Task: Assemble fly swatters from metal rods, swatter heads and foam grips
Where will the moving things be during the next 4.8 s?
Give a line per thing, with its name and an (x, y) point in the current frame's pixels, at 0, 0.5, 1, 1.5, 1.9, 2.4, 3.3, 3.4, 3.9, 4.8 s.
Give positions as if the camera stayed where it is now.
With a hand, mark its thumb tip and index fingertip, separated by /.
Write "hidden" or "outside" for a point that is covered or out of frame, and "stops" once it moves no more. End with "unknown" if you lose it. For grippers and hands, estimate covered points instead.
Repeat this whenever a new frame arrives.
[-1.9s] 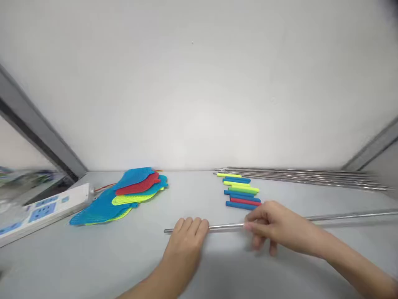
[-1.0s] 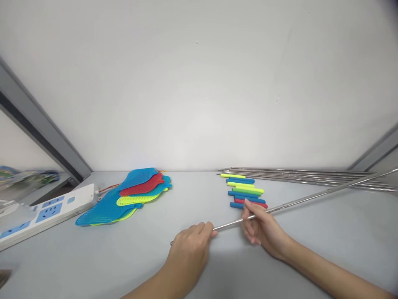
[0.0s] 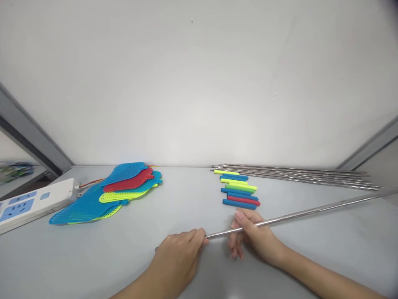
telescopic metal rod: (262, 223) (264, 232) (265, 224) (266, 220) (264, 222) (265, 233) (262, 235) (258, 235) (258, 222) (257, 228)
left hand: (197, 241)/(198, 252) (200, 245)/(202, 256) (206, 237)/(203, 246) (198, 230)/(198, 239) (198, 236)/(200, 246) (198, 242)/(200, 251) (211, 244)/(206, 252) (212, 242)/(205, 250) (199, 230)/(198, 239) (197, 239)/(199, 248)
right hand: (236, 213)/(236, 230) (234, 221)/(234, 237) (247, 207)/(241, 230) (252, 200)/(248, 221) (252, 203)/(249, 225) (253, 213)/(248, 235) (243, 220)/(237, 243) (256, 214)/(243, 234) (257, 204)/(255, 222) (251, 208)/(249, 231)

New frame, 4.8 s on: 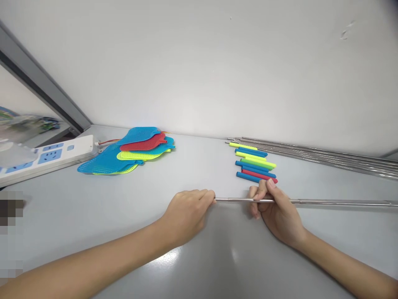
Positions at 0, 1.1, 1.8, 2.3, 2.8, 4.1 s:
telescopic metal rod: (271, 201) (273, 205) (276, 218) (278, 210) (272, 224) (273, 223)
left hand: (206, 202)/(207, 210) (207, 205)/(210, 211) (215, 207)/(212, 214) (218, 204)/(211, 209) (218, 209)/(211, 215) (225, 214)/(210, 217)
right hand: (268, 181)/(262, 202) (258, 186)/(253, 210) (236, 216)/(226, 217) (253, 207)/(239, 192) (242, 215)/(247, 235) (238, 214)/(243, 234)

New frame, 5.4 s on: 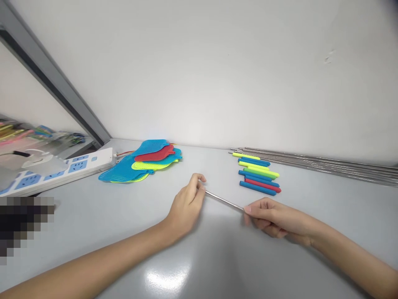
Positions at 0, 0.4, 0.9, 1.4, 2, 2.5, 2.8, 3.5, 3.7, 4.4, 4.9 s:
telescopic metal rod: (271, 222) (273, 224) (276, 227) (273, 230) (272, 226) (275, 228) (275, 229) (277, 233) stops
left hand: (202, 186)/(207, 186) (209, 193)/(205, 205) (216, 204)/(210, 216) (216, 212)/(214, 222) (212, 196)/(212, 207) (210, 206)/(209, 218) (211, 214)/(215, 223) (218, 228)/(224, 236) (225, 230)/(221, 237) (226, 232)/(218, 239) (226, 229)/(215, 237)
right hand: (248, 206)/(250, 226) (251, 209)/(253, 229) (249, 212)/(253, 235) (245, 217)/(250, 239) (246, 210)/(248, 231) (246, 214)/(249, 235) (245, 217)/(250, 240) (243, 226)/(249, 247) (244, 227)/(249, 246) stops

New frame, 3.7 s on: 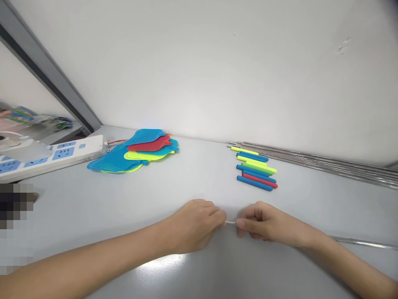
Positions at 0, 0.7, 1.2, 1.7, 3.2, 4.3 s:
telescopic metal rod: (271, 229) (273, 228) (273, 230) (271, 231) (270, 232) (270, 217)
left hand: (219, 224)/(215, 231) (220, 226)/(212, 233) (220, 223)/(209, 231) (222, 225)/(213, 234) (224, 227)/(220, 232) (219, 196)/(212, 214)
right hand: (239, 222)/(242, 240) (243, 225)/(244, 243) (242, 224)/(242, 242) (240, 226)/(242, 244) (239, 224)/(239, 242) (250, 211)/(251, 226)

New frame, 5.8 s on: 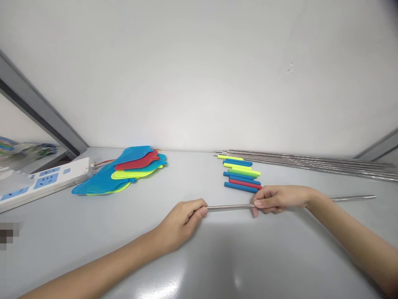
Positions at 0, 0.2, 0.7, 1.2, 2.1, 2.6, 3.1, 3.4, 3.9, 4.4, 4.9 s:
telescopic metal rod: (256, 205) (256, 206) (256, 206) (256, 210) (256, 216) (256, 219) (257, 222) (258, 223) (258, 226) stops
left hand: (207, 208)/(203, 222) (208, 209)/(206, 224) (206, 211)/(201, 227) (206, 211)/(203, 226) (206, 211)/(203, 228) (205, 212)/(200, 229) (210, 219)/(208, 230) (210, 222)/(211, 231) stops
right hand: (258, 205)/(257, 218) (257, 205)/(257, 219) (257, 207)/(256, 218) (256, 209)/(255, 223) (249, 216)/(247, 231) (249, 218)/(245, 233) (248, 221)/(246, 237) (247, 222)/(245, 239) (243, 225)/(241, 242) (242, 225)/(240, 243) (241, 225)/(238, 243)

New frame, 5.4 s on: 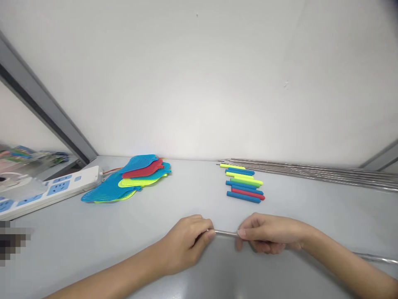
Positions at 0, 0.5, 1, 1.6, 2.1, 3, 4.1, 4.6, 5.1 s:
telescopic metal rod: (259, 238) (261, 236) (260, 234) (259, 235) (259, 240) (256, 249) (256, 251) (257, 247) (259, 242)
left hand: (214, 233)/(210, 244) (214, 236)/(208, 247) (214, 236)/(208, 247) (211, 234)/(205, 245) (211, 236)/(204, 247) (214, 243)/(205, 254) (216, 239)/(205, 252) (214, 231)/(205, 245) (213, 227)/(203, 242)
right hand: (242, 234)/(240, 252) (245, 233)/(247, 251) (248, 225)/(256, 248) (248, 233)/(257, 251) (242, 237)/(252, 258) (238, 243)/(245, 269) (235, 242)/(237, 269) (236, 237)/(237, 262) (241, 236)/(243, 258)

